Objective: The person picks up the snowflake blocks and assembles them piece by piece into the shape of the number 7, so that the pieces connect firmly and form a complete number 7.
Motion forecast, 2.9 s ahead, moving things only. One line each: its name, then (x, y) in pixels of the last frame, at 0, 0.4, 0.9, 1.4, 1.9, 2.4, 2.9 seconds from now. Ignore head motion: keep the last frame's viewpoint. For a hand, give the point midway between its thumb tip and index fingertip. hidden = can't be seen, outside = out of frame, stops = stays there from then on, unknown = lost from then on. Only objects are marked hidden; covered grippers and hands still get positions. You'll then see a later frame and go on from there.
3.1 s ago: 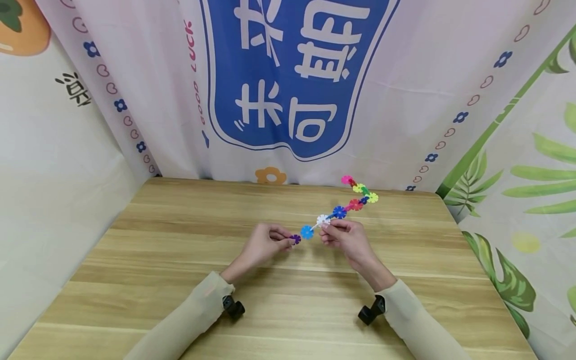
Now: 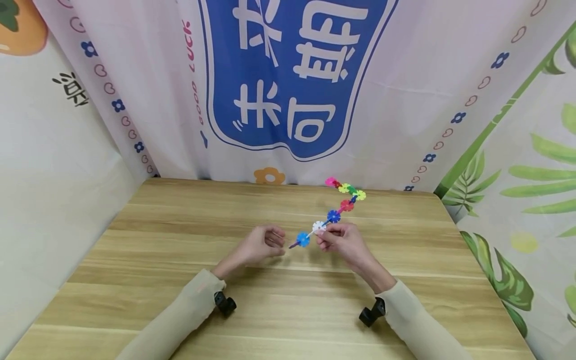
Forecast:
multicolored snowflake block chain: (334, 216) (320, 226) (309, 238) stops
purple snowflake block: (293, 245) (286, 266) (283, 283) (292, 286) (308, 289) stops
left hand: (277, 243) (275, 213) (280, 206) (278, 209) (272, 208) stops
right hand: (310, 234) (299, 248) (293, 262) (298, 262) (305, 260) stops

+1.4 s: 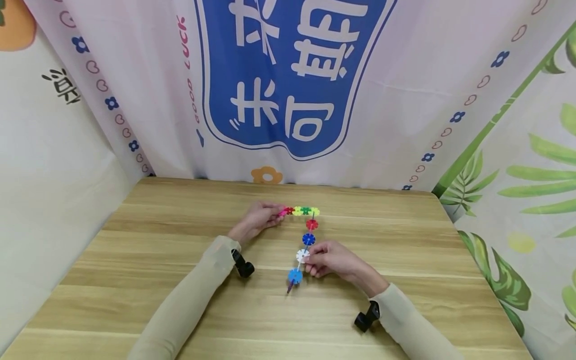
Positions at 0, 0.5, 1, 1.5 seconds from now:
purple snowflake block: (290, 287) (306, 290) stops

